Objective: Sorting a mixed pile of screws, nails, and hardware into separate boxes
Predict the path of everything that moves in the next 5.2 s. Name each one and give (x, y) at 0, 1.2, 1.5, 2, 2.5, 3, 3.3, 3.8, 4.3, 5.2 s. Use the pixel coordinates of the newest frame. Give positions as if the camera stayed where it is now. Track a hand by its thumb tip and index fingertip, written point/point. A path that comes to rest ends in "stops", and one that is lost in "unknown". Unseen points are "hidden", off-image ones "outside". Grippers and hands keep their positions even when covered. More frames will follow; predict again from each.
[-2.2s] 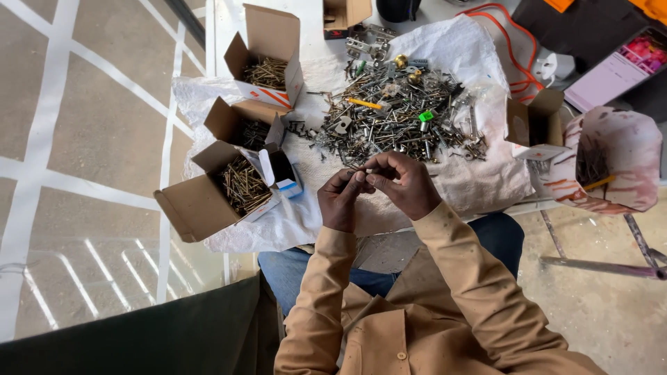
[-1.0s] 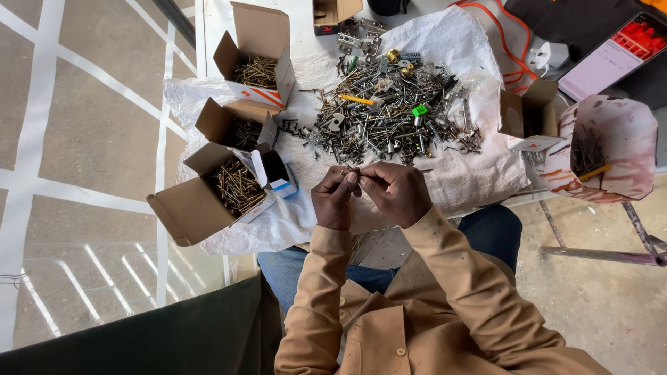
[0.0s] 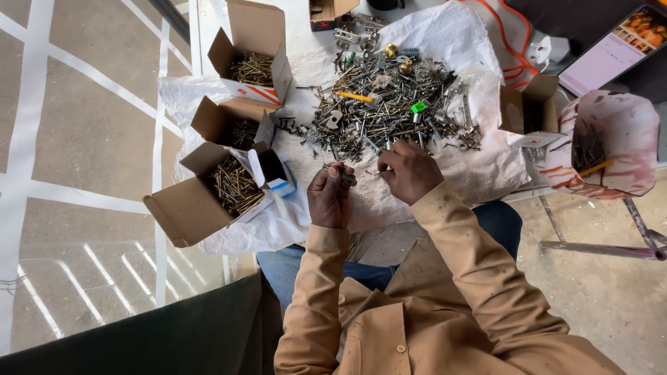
bunch of silver nails: (340, 171) (344, 170) (352, 168) (361, 173) (355, 171) (353, 169) (353, 168) (354, 171) (348, 173) (337, 173)
left hand: (335, 170)/(342, 165) (342, 169)/(347, 172) (354, 168)/(358, 175) (368, 169)/(366, 170) (355, 166)/(355, 170) (353, 165)/(352, 167) (352, 165)/(352, 166) (354, 168)/(354, 168) (343, 167)/(343, 170) (329, 171)/(338, 167)
right hand: (383, 176)/(383, 168) (389, 141)/(389, 136) (384, 162)/(383, 162) (361, 157)/(357, 156) (364, 142)/(360, 131) (394, 136)/(391, 129) (363, 165)/(366, 157) (358, 175)/(358, 166) (357, 168)/(355, 163) (363, 161)/(364, 158)

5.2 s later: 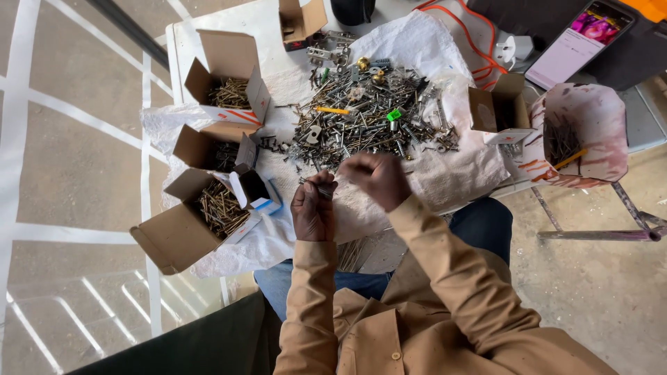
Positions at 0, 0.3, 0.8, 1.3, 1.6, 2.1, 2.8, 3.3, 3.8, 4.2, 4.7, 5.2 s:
bunch of silver nails: (318, 186) (316, 185) (320, 180) (314, 178) (312, 180) (316, 183) (317, 186) (311, 183) (311, 181) (309, 179) (302, 182) (304, 183)
left hand: (310, 185)/(318, 180) (309, 182)/(317, 177) (317, 177)/(324, 174) (312, 178)/(319, 176) (312, 179)/(320, 178) (319, 182)/(328, 175) (320, 181)/(328, 175) (307, 181)/(317, 175) (310, 176)/(319, 169) (310, 176)/(316, 166) (301, 180)/(309, 175) (301, 181)/(309, 175)
right hand: (340, 173)/(342, 169) (370, 146)/(369, 140) (356, 160)/(354, 155) (321, 176)/(322, 173) (317, 181)/(315, 181) (323, 185)/(317, 188) (326, 166)/(330, 181) (367, 152)/(366, 143) (340, 166)/(339, 163) (324, 179)/(318, 178) (340, 195)/(338, 192) (375, 148)/(380, 143)

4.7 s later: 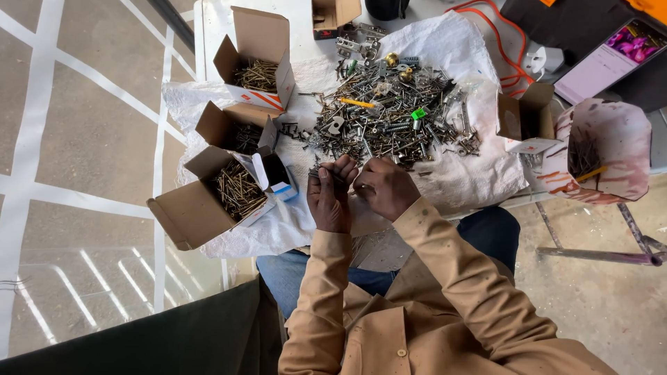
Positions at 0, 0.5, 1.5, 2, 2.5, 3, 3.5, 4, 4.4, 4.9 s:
left hand: (324, 170)/(332, 165) (324, 170)/(332, 166) (331, 166)/(340, 160) (328, 167)/(338, 164) (329, 169)/(339, 166) (329, 169)/(339, 167) (331, 168)/(340, 165) (331, 172)/(342, 173) (321, 173)/(335, 175) (323, 175)/(339, 183)
right hand: (360, 189)/(358, 185) (399, 146)/(403, 141) (345, 173)/(341, 167) (388, 148)/(386, 140) (389, 151)/(389, 147) (394, 145)/(391, 141) (380, 158)/(374, 157) (344, 175)/(339, 155) (402, 141)/(406, 137) (389, 172)/(392, 169)

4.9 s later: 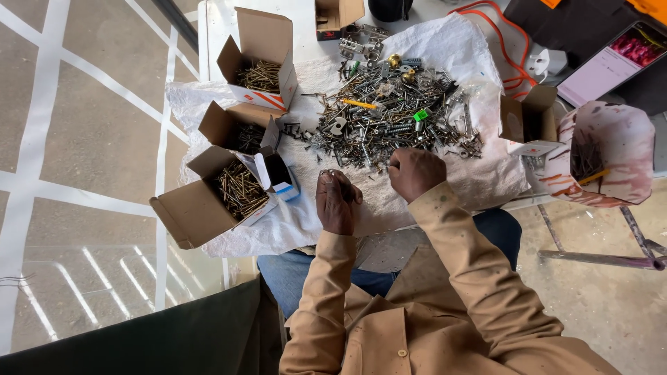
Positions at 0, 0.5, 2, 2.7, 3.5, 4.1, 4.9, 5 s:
bunch of silver nails: (330, 176) (326, 178) (323, 184) (327, 186) (314, 189) (327, 190) (342, 191) (344, 192)
left hand: (325, 175)/(341, 183) (319, 173)/(337, 188) (329, 173)/(340, 193) (331, 173)/(352, 179) (312, 175)/(337, 193) (328, 177)/(365, 172) (354, 181)/(380, 193) (353, 181)/(381, 192)
right hand: (391, 172)/(394, 169) (408, 145)/(408, 120) (380, 154)/(380, 151) (345, 188)/(351, 179) (338, 197)/(339, 188) (343, 192)/(348, 207) (356, 194)/(353, 212) (359, 187)/(353, 204)

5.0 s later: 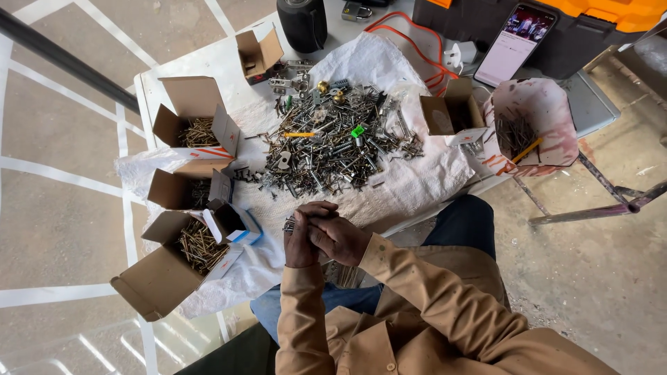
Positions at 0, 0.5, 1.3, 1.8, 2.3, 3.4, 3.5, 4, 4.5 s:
small bunch of steel nails: hidden hidden hidden hidden hidden hidden (312, 203) (295, 203) (302, 205)
left hand: (296, 212)/(326, 215) (296, 209)/(316, 198) (305, 207)/(319, 204) (307, 206)/(320, 204) (308, 207)/(320, 209) (304, 201)/(295, 189) (313, 202)/(310, 193) (297, 202)/(297, 199) (307, 202)/(302, 201)
right hand: (302, 216)/(305, 233) (434, 159)/(436, 171) (413, 146)/(416, 146) (308, 164)/(302, 146) (318, 193)/(301, 178) (325, 186)/(322, 182) (318, 195)/(315, 191) (312, 161)/(310, 155) (318, 158)/(320, 152)

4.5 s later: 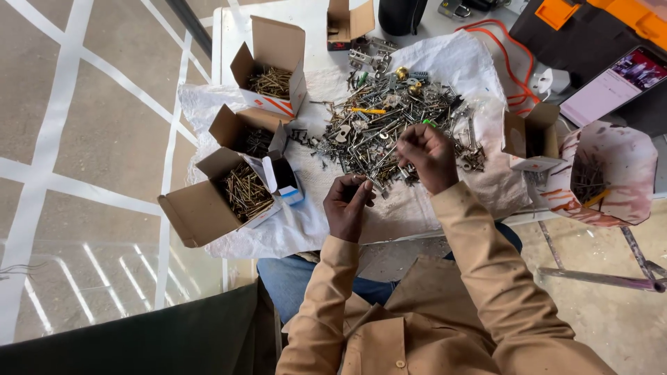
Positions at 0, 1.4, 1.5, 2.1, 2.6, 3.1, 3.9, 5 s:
small bunch of steel nails: (362, 183) (355, 180) (356, 179) (359, 181) (353, 182) (351, 182) (340, 187) (344, 188)
left hand: (368, 182)/(363, 180) (364, 181)/(362, 180) (364, 181)/(363, 180) (358, 182)/(360, 183) (350, 180)/(353, 178) (350, 179)/(352, 179) (337, 185)/(341, 186) (339, 185)/(345, 185)
right hand: (397, 142)/(401, 137) (387, 158)/(387, 155) (389, 157)/(388, 154) (364, 184)/(363, 182) (367, 158)/(366, 150) (376, 151)/(380, 147) (367, 159)/(366, 157) (389, 137)/(390, 135)

